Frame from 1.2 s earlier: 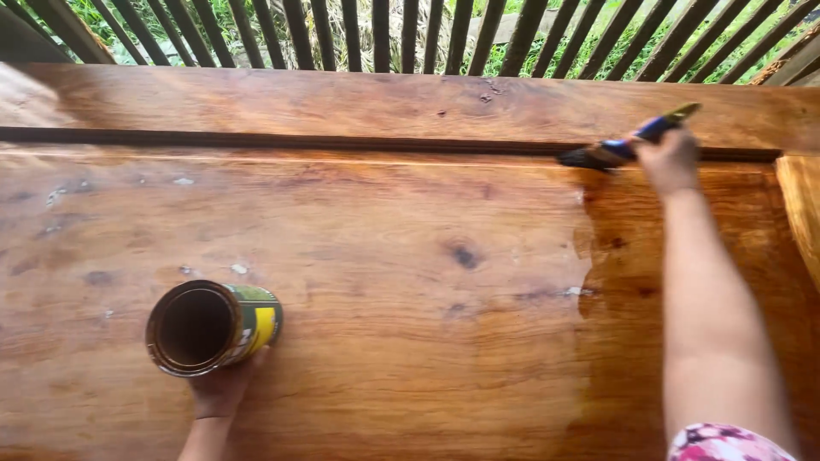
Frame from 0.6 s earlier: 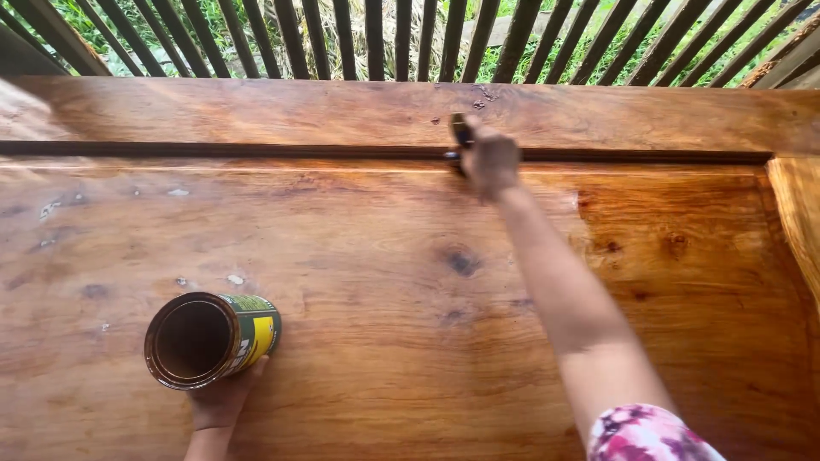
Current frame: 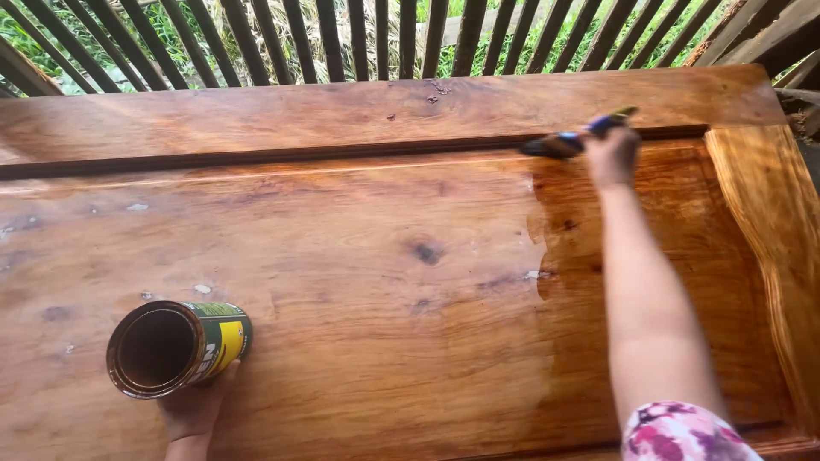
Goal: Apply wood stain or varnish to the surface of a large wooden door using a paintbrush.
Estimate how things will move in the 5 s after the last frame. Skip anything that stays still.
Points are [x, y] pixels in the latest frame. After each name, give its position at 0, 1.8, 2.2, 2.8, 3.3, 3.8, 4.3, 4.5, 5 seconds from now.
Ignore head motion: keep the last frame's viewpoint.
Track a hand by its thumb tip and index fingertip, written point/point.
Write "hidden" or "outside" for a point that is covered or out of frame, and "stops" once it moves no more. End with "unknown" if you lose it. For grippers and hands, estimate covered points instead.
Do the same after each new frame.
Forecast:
green and yellow varnish can: [177, 346] [104, 411] [104, 411] [104, 411] [104, 411] [157, 384] [189, 368] [203, 351] [208, 349]
blue-handled paintbrush: [577, 137] [99, 375] [121, 370] [157, 369] [90, 380] [97, 442] [297, 314] [367, 276] [456, 203]
left hand: [240, 365]/[188, 335] outside unknown
right hand: [580, 125]/[584, 131] [82, 374]/[96, 353] [114, 378]/[117, 366] [155, 376]/[159, 366] [80, 398]/[97, 373] [126, 432]/[108, 426] [294, 312]/[293, 305] [397, 269]/[392, 270] [457, 192]/[464, 193]

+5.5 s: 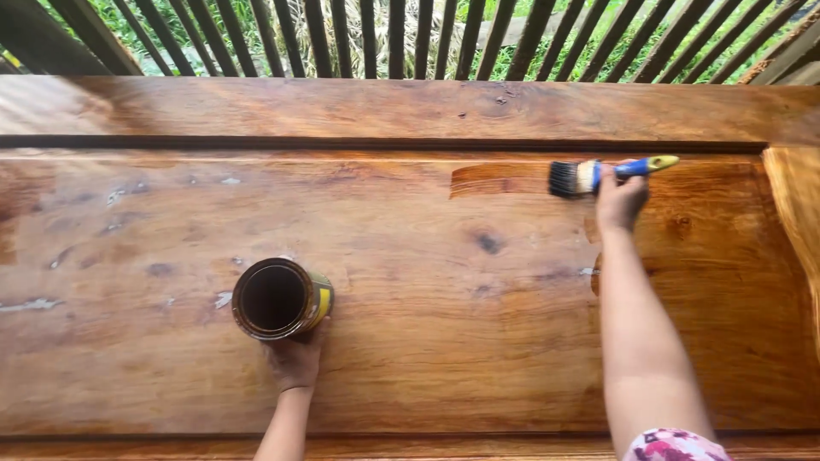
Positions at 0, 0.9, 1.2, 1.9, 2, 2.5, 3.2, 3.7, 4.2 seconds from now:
green and yellow varnish can: [281, 298] [287, 299] [281, 297] [283, 293] [282, 292] [288, 285] [286, 285] [291, 280] [290, 279]
blue-handled paintbrush: [606, 173] [430, 164] [559, 145] [443, 134] [500, 131] [484, 130] [606, 140] [446, 168] [672, 179]
left hand: [328, 319]/[267, 309] [333, 320]/[278, 306] [329, 317]/[274, 306] [329, 316]/[277, 303] [328, 315]/[276, 301] [333, 309]/[285, 297] [331, 310]/[277, 296] [334, 305]/[279, 290] [333, 303]/[273, 290]
right hand: [609, 163]/[621, 165] [430, 154]/[440, 150] [547, 137]/[556, 136] [442, 123]/[448, 124] [498, 125]/[502, 126] [479, 132]/[488, 125] [609, 130]/[611, 133] [447, 167]/[452, 165] [668, 167]/[669, 175]

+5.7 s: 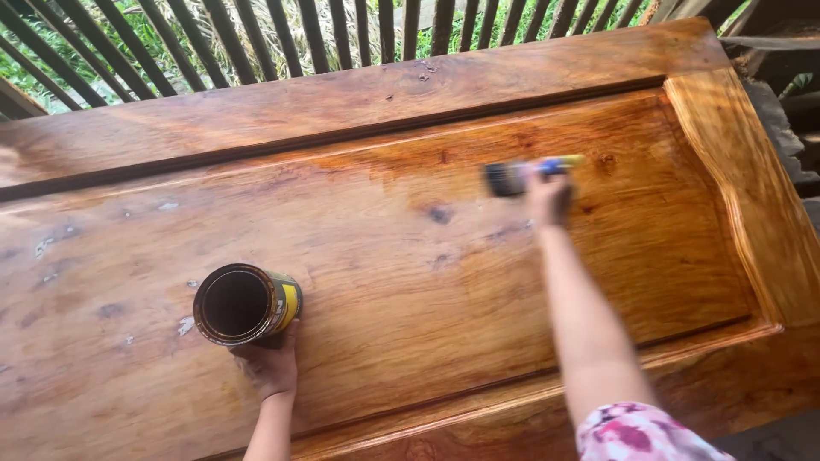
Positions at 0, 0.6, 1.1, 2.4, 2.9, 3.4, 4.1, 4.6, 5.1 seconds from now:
green and yellow varnish can: [246, 303] [245, 305] [257, 305] [314, 354] [313, 348] [323, 335] [298, 320] [230, 345] [190, 385]
blue-handled paintbrush: [528, 173] [453, 212] [559, 223] [310, 379] [320, 363] [319, 352] [458, 251] [472, 192] [412, 179]
left hand: [297, 322]/[225, 327] [300, 324]/[222, 330] [308, 310]/[222, 310] [350, 371]/[272, 357] [337, 364]/[261, 352] [344, 354]/[275, 335] [329, 348]/[249, 328] [276, 368]/[186, 357] [246, 397]/[148, 401]
right hand: [529, 164]/[530, 170] [453, 210]/[457, 206] [549, 225]/[554, 226] [305, 384]/[305, 370] [311, 379]/[314, 367] [319, 358]/[325, 340] [464, 242]/[461, 245] [475, 183]/[484, 185] [406, 177]/[404, 173]

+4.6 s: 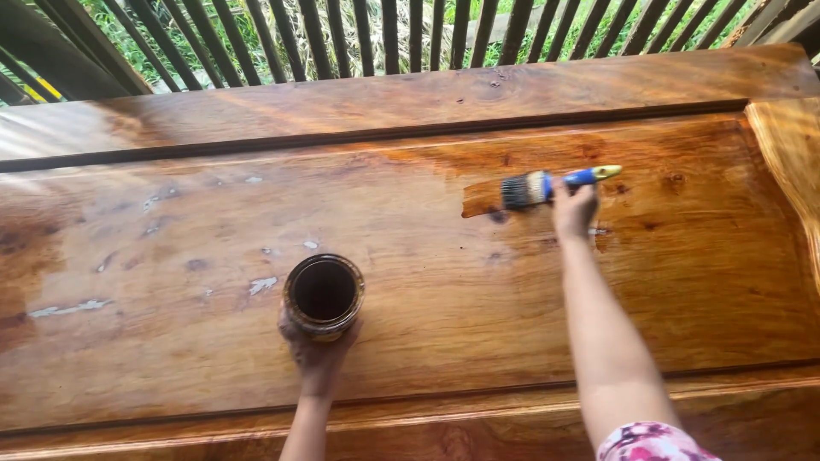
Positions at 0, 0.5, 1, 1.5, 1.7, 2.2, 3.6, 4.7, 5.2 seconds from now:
green and yellow varnish can: [323, 296] [284, 327] [283, 330] [284, 341] [286, 339] [290, 337] [295, 346] hidden hidden
blue-handled paintbrush: [556, 184] [497, 166] [551, 176] [567, 182] [467, 199] [634, 209] [462, 226] [633, 139] [475, 139]
left hand: [359, 324]/[286, 301] [330, 347]/[251, 335] [330, 353]/[253, 335] [332, 360]/[264, 330] [333, 355]/[254, 336] [336, 356]/[266, 330] [337, 369]/[269, 338] unknown
right hand: [560, 176]/[569, 179] [492, 164]/[490, 160] [554, 169]/[555, 172] [558, 182]/[562, 185] [465, 195]/[470, 193] [628, 204]/[632, 204] [461, 222]/[465, 223] [636, 131]/[644, 131] [467, 138]/[470, 133]

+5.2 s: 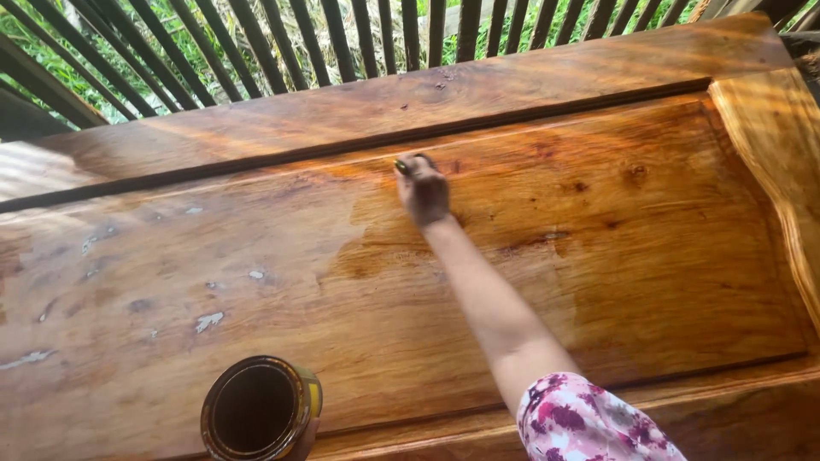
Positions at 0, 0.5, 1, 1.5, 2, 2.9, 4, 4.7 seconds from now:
green and yellow varnish can: hidden [264, 410] [264, 423] [251, 459] outside [254, 452] [295, 435] outside
blue-handled paintbrush: [410, 165] [652, 186] [431, 266] [601, 239] [515, 251] [551, 261] [697, 311] outside
right hand: [401, 165]/[404, 159] [651, 177]/[656, 177] [426, 264]/[431, 257] [595, 232]/[594, 231] [518, 243]/[519, 244] [555, 254]/[559, 253] [688, 300]/[699, 304] outside

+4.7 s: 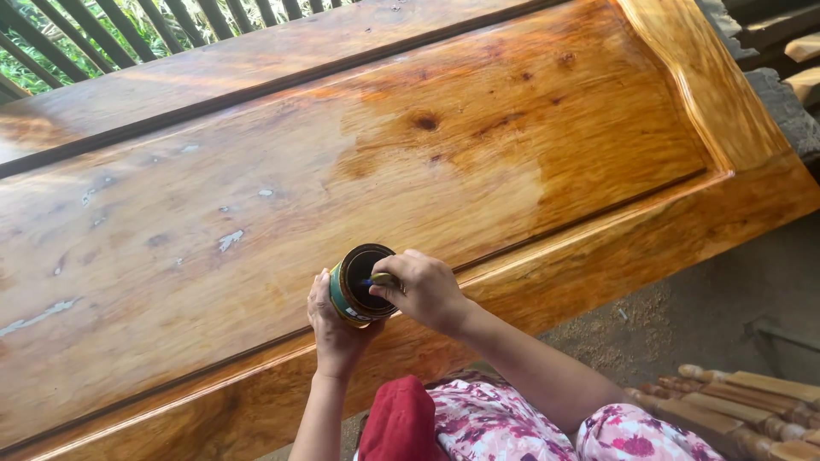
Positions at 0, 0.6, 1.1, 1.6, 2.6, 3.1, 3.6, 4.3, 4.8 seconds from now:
green and yellow varnish can: [365, 284] [350, 290] [366, 274] [365, 258] [293, 291] [292, 287] [289, 288] [297, 284] [297, 282]
blue-handled paintbrush: [375, 280] [361, 285] [370, 267] [458, 213] [560, 200] [457, 249] [492, 191] [581, 148] [431, 172]
left hand: [385, 311]/[326, 275] [368, 316]/[311, 280] [376, 307]/[329, 261] [380, 287]/[324, 251] [335, 307]/[265, 291] [333, 306]/[264, 288] [330, 304]/[255, 292] [340, 297]/[267, 287] [340, 300]/[270, 287]
right hand: [372, 291]/[377, 272] [358, 291]/[364, 283] [367, 275]/[372, 258] [469, 198]/[473, 202] [552, 198]/[554, 201] [457, 248]/[458, 248] [477, 196]/[480, 197] [579, 143]/[581, 145] [430, 167]/[433, 175]

